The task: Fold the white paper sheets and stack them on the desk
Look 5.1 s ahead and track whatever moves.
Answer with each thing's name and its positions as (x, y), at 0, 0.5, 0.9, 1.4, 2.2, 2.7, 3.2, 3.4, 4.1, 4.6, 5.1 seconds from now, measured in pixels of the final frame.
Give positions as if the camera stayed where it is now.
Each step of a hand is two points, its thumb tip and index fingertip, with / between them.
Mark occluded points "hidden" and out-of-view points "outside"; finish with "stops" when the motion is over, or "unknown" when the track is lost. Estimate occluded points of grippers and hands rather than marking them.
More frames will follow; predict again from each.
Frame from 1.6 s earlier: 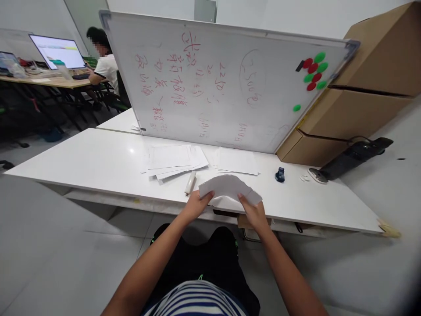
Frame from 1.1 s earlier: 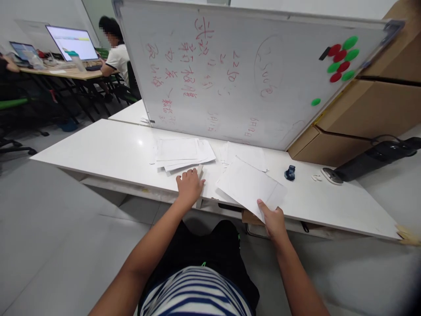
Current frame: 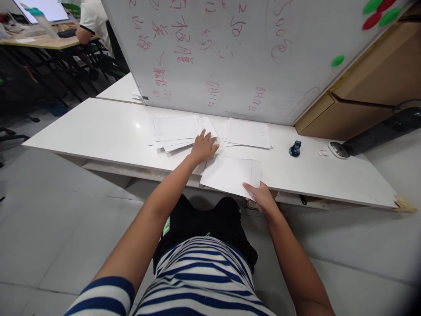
white paper sheets: (232, 176) (231, 174) (229, 173) (229, 175) (260, 179) (242, 160) (180, 130) (180, 131) (189, 129) stops
left hand: (218, 143)/(216, 137) (219, 143)/(216, 137) (219, 143)/(216, 137) (218, 145)/(217, 140) (213, 153)/(212, 149) (208, 156)/(209, 152) (213, 157)/(210, 152) (213, 159)/(209, 153) (214, 155)/(211, 150) stops
right hand: (242, 182)/(245, 181) (242, 183)/(244, 180) (241, 182)/(243, 178) (240, 183)/(242, 178) (272, 187)/(274, 183) (254, 167)/(257, 162) (195, 130)/(197, 129) (194, 133)/(197, 126) (240, 142)/(238, 140) (239, 144)/(240, 140) (241, 141)/(240, 141)

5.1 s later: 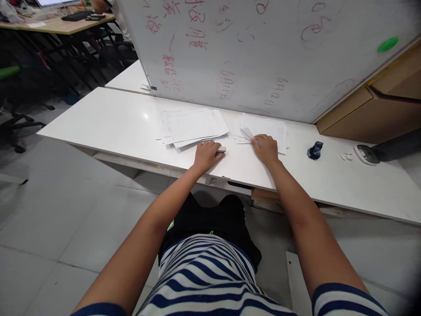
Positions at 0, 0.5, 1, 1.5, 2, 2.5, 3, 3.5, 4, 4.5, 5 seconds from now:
white printed paper sheets: (263, 133) (263, 132) (264, 133) (256, 180) (238, 193) (239, 183) (241, 181) (240, 179) (237, 187) (234, 190) (244, 188)
left hand: (223, 154)/(220, 149) (223, 154)/(220, 149) (223, 154)/(220, 149) (213, 176)/(219, 173) (214, 183)/(219, 184) (216, 174)/(217, 175) (220, 181)/(218, 179) (223, 185)/(220, 180) (218, 188)/(215, 185) (220, 193)/(219, 186) (223, 193)/(225, 182)
right hand: (254, 141)/(252, 140) (254, 137)/(254, 135) (262, 134)/(261, 139) (247, 190)/(244, 186) (236, 211)/(229, 201) (242, 200)/(233, 185) (248, 197)/(239, 180) (229, 196)/(235, 180) (272, 192)/(278, 189) (256, 194)/(249, 188) (258, 197)/(257, 189)

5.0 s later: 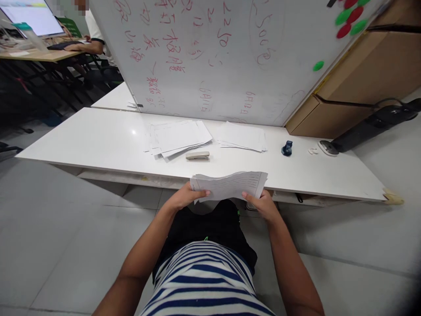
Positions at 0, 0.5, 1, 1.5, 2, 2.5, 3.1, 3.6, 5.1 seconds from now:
white printed paper sheets: (228, 185) (211, 161) (215, 158) (220, 161) (237, 171) (235, 165) (235, 164) (229, 165) (229, 165)
left hand: (210, 192)/(212, 183) (194, 165)/(190, 155) (200, 159)/(200, 156) (206, 161)/(206, 161) (201, 139)/(204, 139) (203, 144)/(204, 139) (204, 145)/(205, 139) (203, 146)/(205, 140) (203, 149)/(205, 142)
right hand: (243, 193)/(242, 187) (229, 165)/(236, 157) (229, 162)/(229, 158) (229, 167)/(229, 164) (248, 179)/(249, 177) (245, 173)/(245, 171) (245, 174)/(246, 170) (241, 172)/(240, 168) (240, 172)/(240, 167)

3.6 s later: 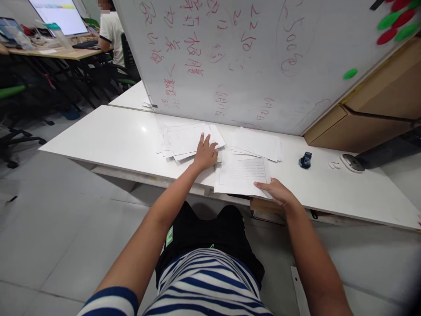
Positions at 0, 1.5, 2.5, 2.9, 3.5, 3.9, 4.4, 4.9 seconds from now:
white printed paper sheets: (243, 175) (242, 175) (242, 176) (242, 176) (272, 189) (265, 188) (211, 126) (189, 139)
right hand: (254, 183)/(253, 177) (253, 183)/(252, 177) (253, 183)/(253, 178) (253, 183)/(252, 178) (285, 197)/(285, 187) (278, 195)/(279, 187) (226, 140)/(224, 134) (207, 140)/(211, 131)

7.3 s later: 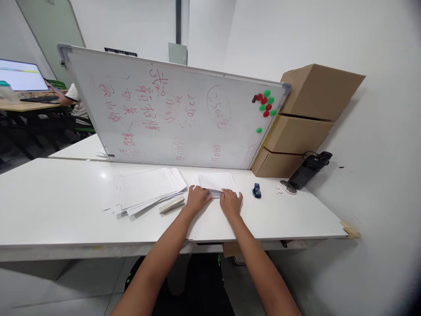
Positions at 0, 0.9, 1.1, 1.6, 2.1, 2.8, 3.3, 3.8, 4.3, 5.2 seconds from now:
white paper sheets: (216, 183) (221, 182) (221, 182) (220, 183) (218, 184) (218, 184) (217, 180) (213, 181) (222, 188) (201, 227)
left hand: (212, 197)/(209, 195) (209, 186)/(203, 176) (211, 197)/(209, 188) (212, 195)/(209, 192) (206, 192)/(210, 192) (214, 192)/(217, 191) (198, 177)/(189, 173) (204, 179)/(203, 180) (213, 199)/(211, 198) (177, 222)/(180, 214)
right hand: (225, 193)/(223, 189) (227, 191)/(225, 189) (226, 191)/(225, 190) (225, 191)/(224, 190) (223, 192)/(221, 190) (222, 195)/(217, 188) (226, 193)/(219, 184) (225, 194)/(215, 186) (241, 201)/(244, 184) (222, 218)/(219, 213)

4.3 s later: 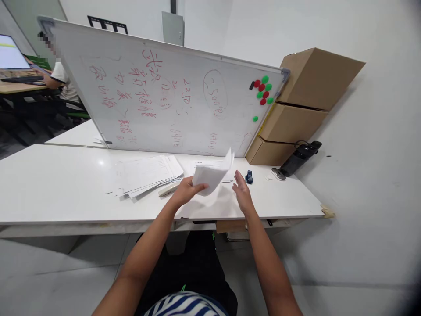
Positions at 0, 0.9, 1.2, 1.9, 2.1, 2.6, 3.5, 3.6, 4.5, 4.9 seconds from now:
white paper sheets: (213, 174) (199, 196) (197, 201) (193, 199) (192, 203) (207, 233) (205, 217) (205, 218) (200, 217) (200, 217)
beige stapler: (168, 189) (168, 189) (168, 189) (168, 189) (168, 189) (168, 189) (174, 194) stops
left hand: (207, 185)/(205, 184) (175, 205)/(177, 198) (179, 206)/(176, 191) (178, 206)/(179, 201) (179, 207)/(180, 208) (189, 239)/(192, 230) (175, 188)/(175, 196) (175, 188)/(175, 196) (176, 188)/(179, 190) (176, 188)/(179, 190)
right hand: (233, 187)/(236, 172) (214, 201)/(213, 198) (209, 199)/(210, 195) (204, 205)/(203, 200) (203, 208)/(201, 205) (229, 242)/(223, 235) (221, 222)/(219, 217) (220, 223)/(219, 218) (215, 220)/(213, 215) (215, 221)/(214, 217)

